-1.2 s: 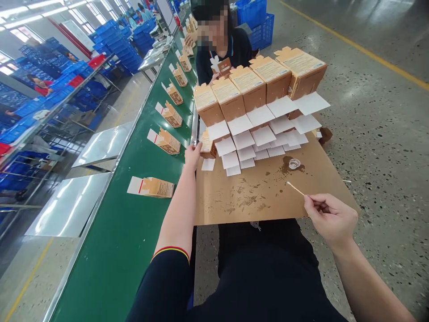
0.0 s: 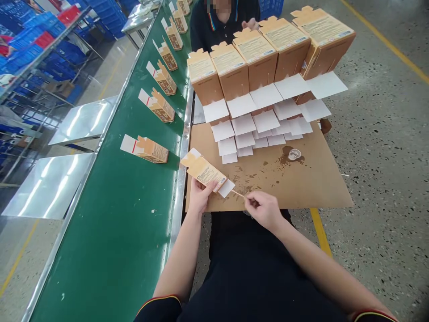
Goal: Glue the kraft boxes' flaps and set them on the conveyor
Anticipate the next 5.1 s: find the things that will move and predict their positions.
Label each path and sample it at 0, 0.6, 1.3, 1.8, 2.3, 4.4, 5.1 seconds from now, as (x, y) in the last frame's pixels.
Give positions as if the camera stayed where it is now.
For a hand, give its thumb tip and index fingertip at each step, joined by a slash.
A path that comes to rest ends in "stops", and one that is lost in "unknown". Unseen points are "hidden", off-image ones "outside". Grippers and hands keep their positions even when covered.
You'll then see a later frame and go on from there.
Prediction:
cotton glue swab: (239, 194) (255, 187) (266, 187) (292, 178) (301, 167) (270, 183) (290, 176)
kraft box: (205, 173) (215, 180) (135, 185) (143, 119) stops
kraft box: hidden (206, 132) (206, 132) (206, 132) hidden (151, 184) (151, 122)
left hand: (217, 181)/(207, 173) (227, 193)/(214, 180) (169, 180)/(145, 178) (171, 177)/(162, 175) unknown
right hand: (249, 197)/(249, 205) (261, 191)/(261, 199) (274, 191)/(273, 200) (299, 184)/(297, 190) (306, 174)/(306, 180) (277, 189)/(276, 196) (297, 183)/(296, 188)

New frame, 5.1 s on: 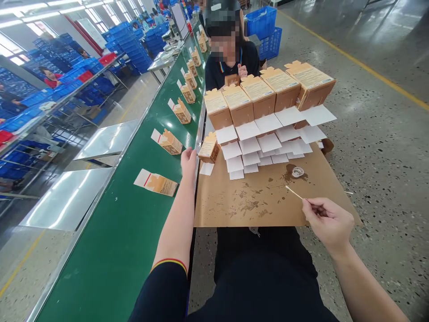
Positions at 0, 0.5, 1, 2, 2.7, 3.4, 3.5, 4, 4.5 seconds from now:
cotton glue swab: (294, 193) (305, 176) (303, 174) (264, 206) (278, 199) (302, 187) (307, 186) (307, 177) (303, 177)
kraft box: (208, 148) (195, 183) (219, 191) (229, 198) (157, 190) (162, 177) stops
kraft box: hidden (207, 152) (207, 152) (207, 152) (207, 152) (210, 152) (209, 155) (210, 190) (215, 188)
left hand: (196, 151)/(192, 149) (198, 194)/(192, 184) (229, 203)/(218, 192) (240, 212)/(220, 199) (175, 192)/(149, 192) (209, 153)/(205, 154) (209, 160)/(205, 160) (216, 205)/(206, 190) (226, 202)/(213, 189)
right hand: (302, 199)/(302, 206) (310, 180)/(315, 189) (307, 176)/(313, 185) (272, 211)/(272, 220) (286, 204)/(286, 212) (308, 194)/(311, 200) (315, 194)/(318, 199) (309, 180)/(315, 187) (307, 180)/(310, 187)

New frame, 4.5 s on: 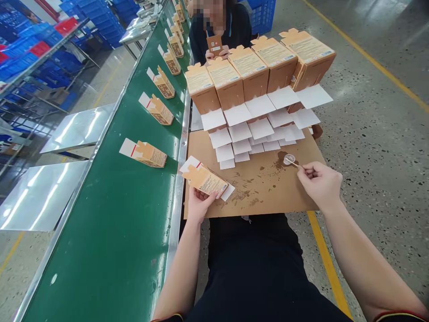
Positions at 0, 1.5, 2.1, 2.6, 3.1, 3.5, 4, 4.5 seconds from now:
cotton glue swab: (294, 164) (263, 191) (265, 185) (309, 187) (299, 187) (239, 199) (229, 194) (251, 192)
kraft box: (204, 179) (186, 191) (137, 183) (155, 114) stops
kraft box: hidden (198, 138) (198, 138) (198, 138) (188, 145) (195, 180) (198, 179) (207, 186)
left hand: (217, 192)/(204, 179) (197, 193)/(182, 186) (160, 186)/(142, 185) (163, 177)/(153, 174) (190, 151)/(189, 150) (208, 188)/(196, 180) (212, 187)/(197, 178) (220, 193)/(199, 181)
right hand: (298, 166)/(300, 173) (270, 195)/(270, 204) (271, 190)/(272, 195) (312, 194)/(314, 197) (308, 195)/(308, 199) (247, 201)/(248, 209) (235, 197)/(238, 204) (257, 196)/(257, 204)

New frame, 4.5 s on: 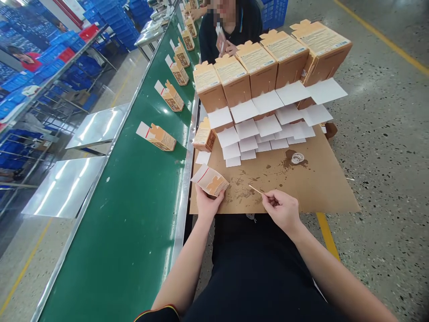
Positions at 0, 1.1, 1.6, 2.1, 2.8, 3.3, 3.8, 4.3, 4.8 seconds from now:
cotton glue swab: (257, 191) (287, 176) (303, 160) (300, 162) (245, 194) (263, 192) (268, 186) (289, 187) (295, 186)
kraft box: (212, 182) (164, 86) stops
kraft box: (204, 136) (205, 135) (196, 176) (209, 175) (212, 178) (220, 186) (145, 187) (151, 124) (151, 124)
kraft box: hidden hidden hidden hidden hidden hidden hidden (199, 123) (203, 138)
left hand: (225, 191)/(205, 178) (200, 137)/(196, 138) (200, 186)/(197, 176) (219, 186)/(209, 178) (227, 191)/(212, 180) (228, 197)/(214, 185) (164, 192)/(142, 194) (171, 139)/(166, 136) unknown
right hand: (262, 196)/(262, 203) (296, 183)/(295, 190) (304, 160)/(312, 170) (299, 169)/(301, 175) (253, 199)/(254, 207) (273, 198)/(273, 207) (276, 191)/(276, 198) (297, 194)/(296, 199) (304, 193)/(301, 199)

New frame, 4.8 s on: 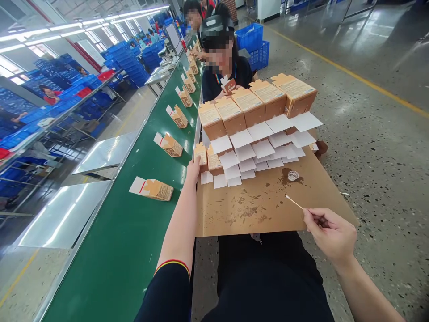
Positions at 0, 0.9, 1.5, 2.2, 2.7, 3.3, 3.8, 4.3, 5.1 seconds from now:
cotton glue swab: (295, 203) (301, 177) (249, 220) (269, 214) (274, 204) (288, 205) (248, 216) (245, 212) (262, 216)
kraft box: (205, 159) (217, 198) (218, 199) (203, 208) (164, 160) stops
kraft box: hidden hidden hidden (207, 145) (207, 145) (208, 148) (206, 197) (210, 199) (181, 208)
right hand: (304, 210)/(303, 216) (303, 179)/(310, 187) (257, 223)/(259, 232) (277, 218)/(278, 226) (282, 209)/(283, 216) (296, 210)/(295, 216) (258, 221)/(258, 230) (252, 216)/(254, 225) (270, 220)/(271, 230)

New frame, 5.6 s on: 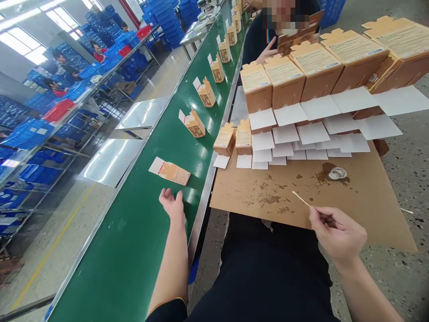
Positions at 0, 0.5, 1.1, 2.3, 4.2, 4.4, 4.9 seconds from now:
cotton glue swab: (302, 199) (309, 202) (260, 199) (282, 205) (339, 177) (340, 176) (254, 204)
kraft box: (225, 140) (226, 141) (229, 177) (230, 180) (188, 150) stops
kraft box: hidden hidden hidden (226, 129) hidden (221, 178) (233, 176)
left hand: (183, 191)/(168, 191) (225, 136)/(221, 138) (236, 181)/(226, 173) (234, 185)/(215, 173) unknown
right hand: (312, 208)/(310, 213) (319, 210)/(317, 215) (267, 204)/(268, 213) (292, 212)/(290, 220) (340, 178)/(348, 190) (342, 177)/(350, 188) (262, 208)/(263, 218)

